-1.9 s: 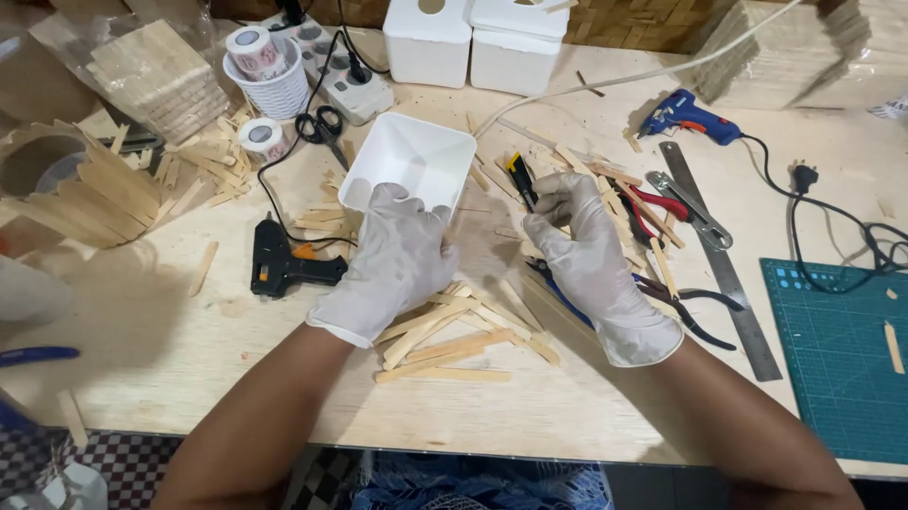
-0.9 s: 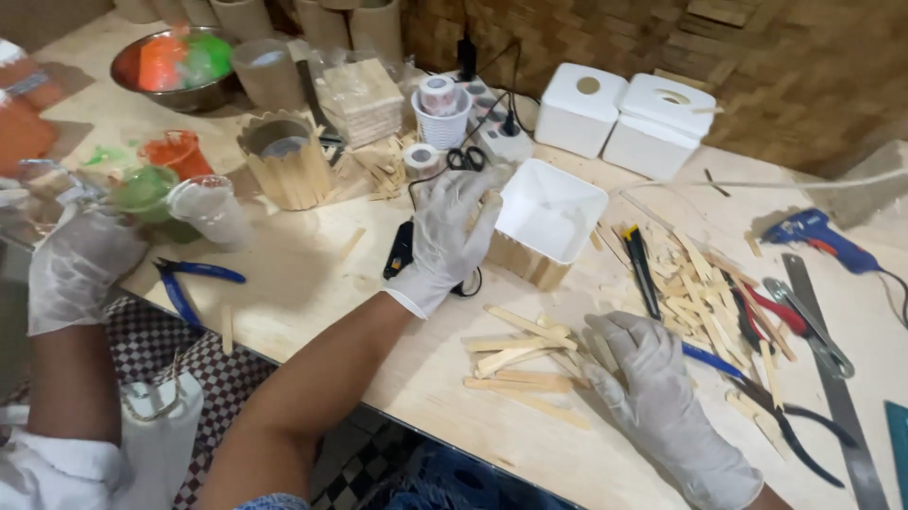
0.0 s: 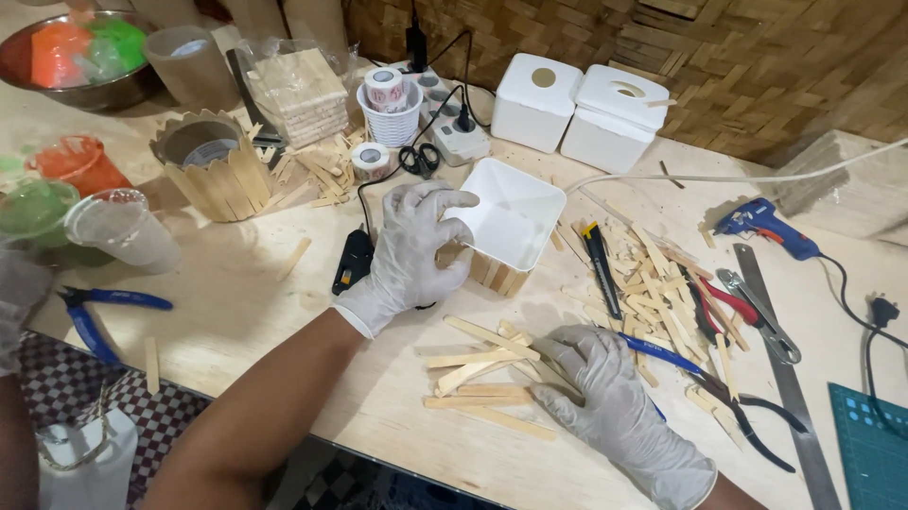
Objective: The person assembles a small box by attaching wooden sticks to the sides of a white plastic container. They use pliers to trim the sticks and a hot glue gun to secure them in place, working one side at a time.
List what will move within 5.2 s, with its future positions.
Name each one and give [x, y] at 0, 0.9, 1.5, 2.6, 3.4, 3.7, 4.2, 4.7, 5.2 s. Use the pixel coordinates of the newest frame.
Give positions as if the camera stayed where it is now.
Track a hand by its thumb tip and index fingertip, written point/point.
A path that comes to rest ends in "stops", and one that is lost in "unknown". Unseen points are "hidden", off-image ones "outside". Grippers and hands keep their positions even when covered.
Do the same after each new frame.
wooden craft stick: hidden hidden hidden [504, 370] [535, 363] [546, 366] [547, 358] [551, 356] [568, 339]
left hand: [462, 249]/[461, 246] [516, 260]/[509, 223] [480, 247]/[477, 242] [486, 268]/[494, 259] [487, 264]/[489, 260] [488, 267]/[486, 262] [490, 267]/[492, 260] [533, 300]/[541, 299] [556, 346]/[556, 321]
right hand: [534, 388]/[535, 340] [530, 422]/[510, 355] [527, 418]/[510, 356] [528, 385]/[524, 337] [538, 377]/[544, 358] [543, 379]/[556, 355] [564, 379]/[570, 354] [596, 358]/[596, 349] [600, 346]/[594, 340]

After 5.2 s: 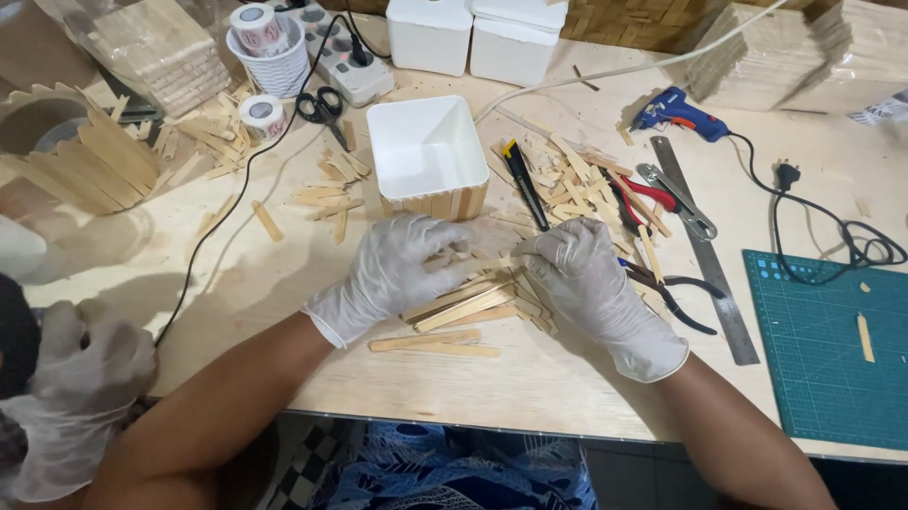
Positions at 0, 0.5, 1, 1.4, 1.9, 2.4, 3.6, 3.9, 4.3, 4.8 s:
wooden craft stick: [490, 256] [478, 261] [485, 252] [496, 251] [497, 254] [483, 276] [520, 258] [553, 219] [560, 211] [554, 209]
left hand: [477, 265]/[472, 241] [478, 283]/[478, 265] [466, 273]/[469, 255] [478, 262]/[483, 260] [472, 274]/[481, 279] [468, 281]/[472, 298] [478, 290]/[471, 292] [479, 274]/[485, 278] [471, 259]/[470, 268] [465, 264]/[467, 257]
right hand: [524, 258]/[518, 254] [518, 257]/[517, 249] [525, 249]/[521, 242] [530, 240]/[528, 234] [488, 273]/[495, 260] [505, 260]/[502, 270] [503, 268]/[497, 263] [521, 227]/[511, 251] [538, 222]/[517, 237] [535, 226]/[518, 242]

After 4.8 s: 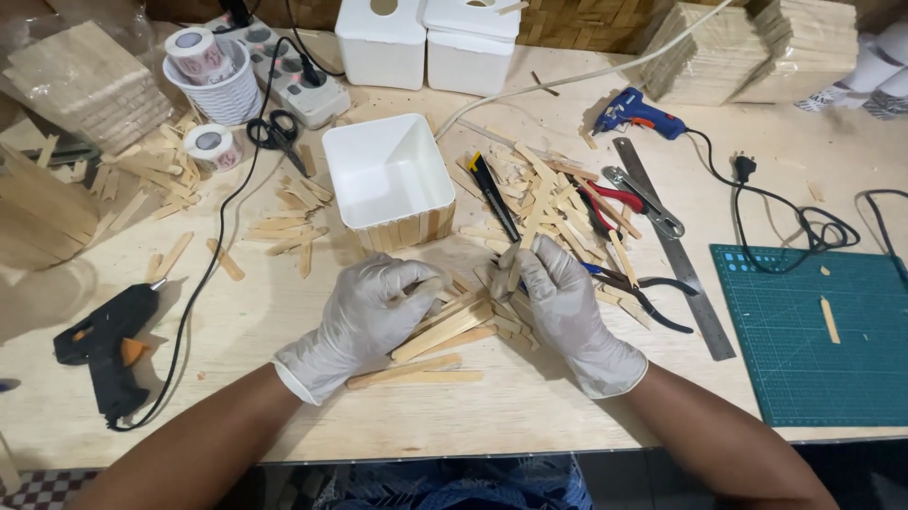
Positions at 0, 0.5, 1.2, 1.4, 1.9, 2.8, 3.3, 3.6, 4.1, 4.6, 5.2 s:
white plastic container partly clad with sticks: [390, 181] [390, 181] [405, 156] [474, 132] [482, 166] [386, 157] [420, 175] [438, 179] [421, 185] [465, 176] [441, 194]
wooden craft stick: [531, 229] [531, 216] [542, 180] [529, 177] [480, 227] [411, 220] [431, 232] [459, 250] [476, 228] [467, 230] [460, 256]
left hand: [444, 293]/[446, 285] [443, 286]/[445, 283] [457, 216]/[456, 187] [464, 202]/[462, 175] [466, 233]/[459, 206] [401, 213]/[399, 200] [417, 220]/[415, 205] [427, 249]/[424, 221] [432, 236]/[415, 212] [455, 238]/[438, 219] [430, 232]/[431, 228]
right hand: [512, 248]/[496, 264] [513, 248]/[495, 256] [540, 224]/[541, 210] [537, 223]/[544, 206] [515, 240]/[516, 230] [589, 208]/[589, 193] [488, 271]/[496, 244] [478, 279]/[487, 281] [514, 262]/[506, 244] [500, 254]/[500, 229] [479, 263]/[482, 243]

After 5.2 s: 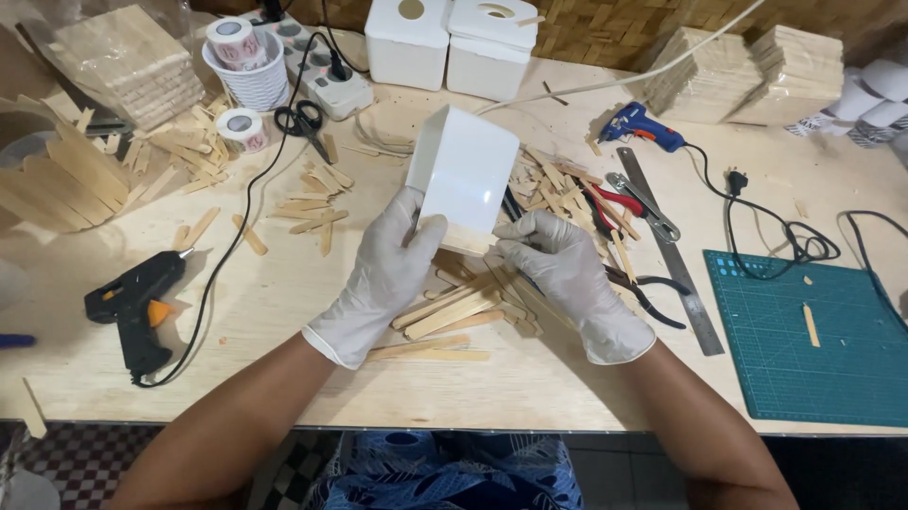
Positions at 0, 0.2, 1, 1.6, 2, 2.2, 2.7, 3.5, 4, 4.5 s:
white plastic container partly clad with sticks: [463, 178] [455, 176] [431, 154] [438, 99] [433, 108] [441, 114] [448, 118] [440, 110] [439, 115] [445, 121]
wooden craft stick: [475, 238] [471, 236] [464, 213] [482, 170] [475, 174] [483, 179] [482, 186] [479, 181] [479, 183] [482, 192]
blue-handled cutting pliers: [531, 280] [531, 280] [567, 246] [521, 212] [507, 208] [512, 208] [514, 219] stops
left hand: [451, 212]/[452, 210] [435, 211]/[435, 213] [413, 204]/[411, 209] [429, 173]/[423, 183] [424, 178]/[425, 177] [431, 182]/[431, 177] [433, 186]/[431, 183] [431, 183]/[432, 186] [430, 187]/[430, 192] [436, 194]/[438, 193]
right hand: [491, 248]/[494, 229] [523, 259]/[543, 209] [570, 279]/[579, 241] [541, 227]/[516, 258] [520, 227]/[512, 253] [525, 226]/[514, 253] [525, 238]/[507, 254] [530, 244]/[516, 224] [524, 248]/[512, 221] [524, 250]/[512, 224]

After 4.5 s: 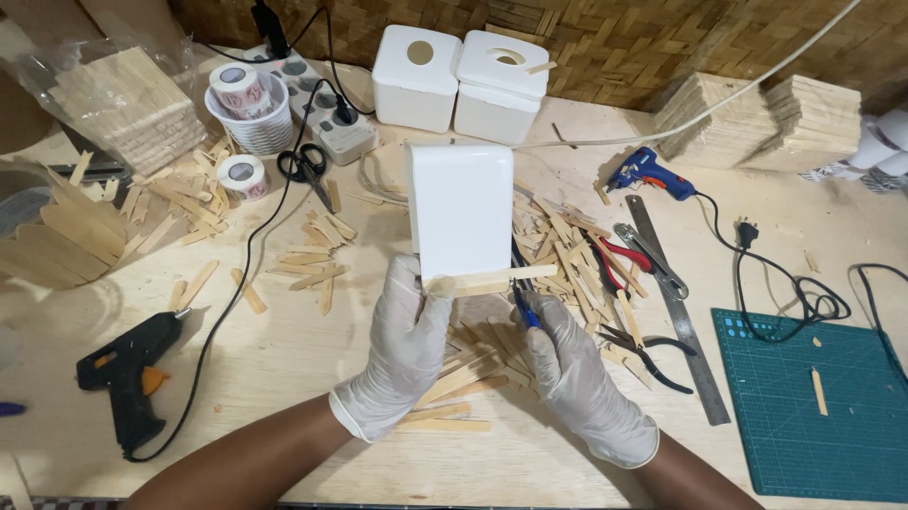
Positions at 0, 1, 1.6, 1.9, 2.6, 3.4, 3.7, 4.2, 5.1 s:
white plastic container partly clad with sticks: [460, 218] [462, 220] [465, 213] [409, 190] [386, 217] [375, 217] stops
wooden craft stick: [495, 278] [497, 280] [509, 265] [535, 256] [521, 270] [473, 298] [439, 272] [457, 283] [481, 287]
blue-handled cutting pliers: [525, 307] [527, 309] [537, 297] [562, 297] [554, 309] [512, 343] [502, 338] [517, 333] [506, 332]
left hand: [447, 279]/[448, 275] [450, 284]/[448, 273] [454, 276]/[443, 263] [425, 253]/[416, 236] [385, 278]/[380, 209] [470, 298]/[481, 292] [435, 275]/[452, 255] [449, 289]/[443, 276] [464, 317]/[466, 333]
right hand: [536, 332]/[523, 297] [535, 328]/[524, 313] [545, 317]/[529, 306] [569, 308]/[547, 307] [560, 324]/[542, 308] [499, 364]/[511, 327] [501, 354]/[498, 351] [519, 353]/[503, 343] [518, 350]/[490, 322]

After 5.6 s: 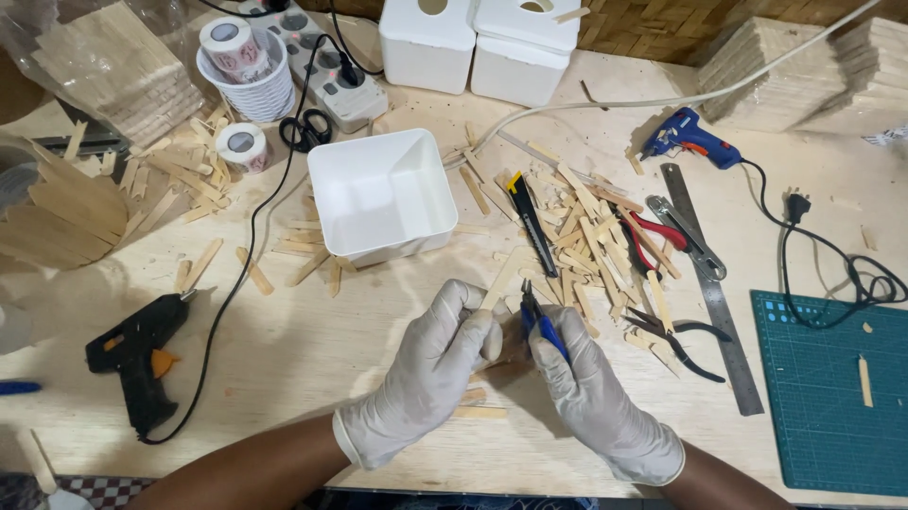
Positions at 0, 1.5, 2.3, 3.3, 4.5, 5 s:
wooden craft stick: [501, 280] [505, 293] [502, 303] [496, 305] [507, 289] [504, 272]
blue-handled cutting pliers: [538, 319] [523, 337] [533, 336] [524, 339] [547, 321] [534, 327]
left hand: [483, 314]/[487, 326] [489, 322]/[487, 340] [471, 292]/[515, 333] [537, 364]/[529, 339] [477, 299]/[512, 330] [481, 288]/[483, 328]
right hand: [542, 344]/[529, 335] [528, 356]/[507, 336] [535, 352]/[522, 330] [522, 365]/[524, 319] [532, 335]/[554, 319] [526, 347]/[523, 333]

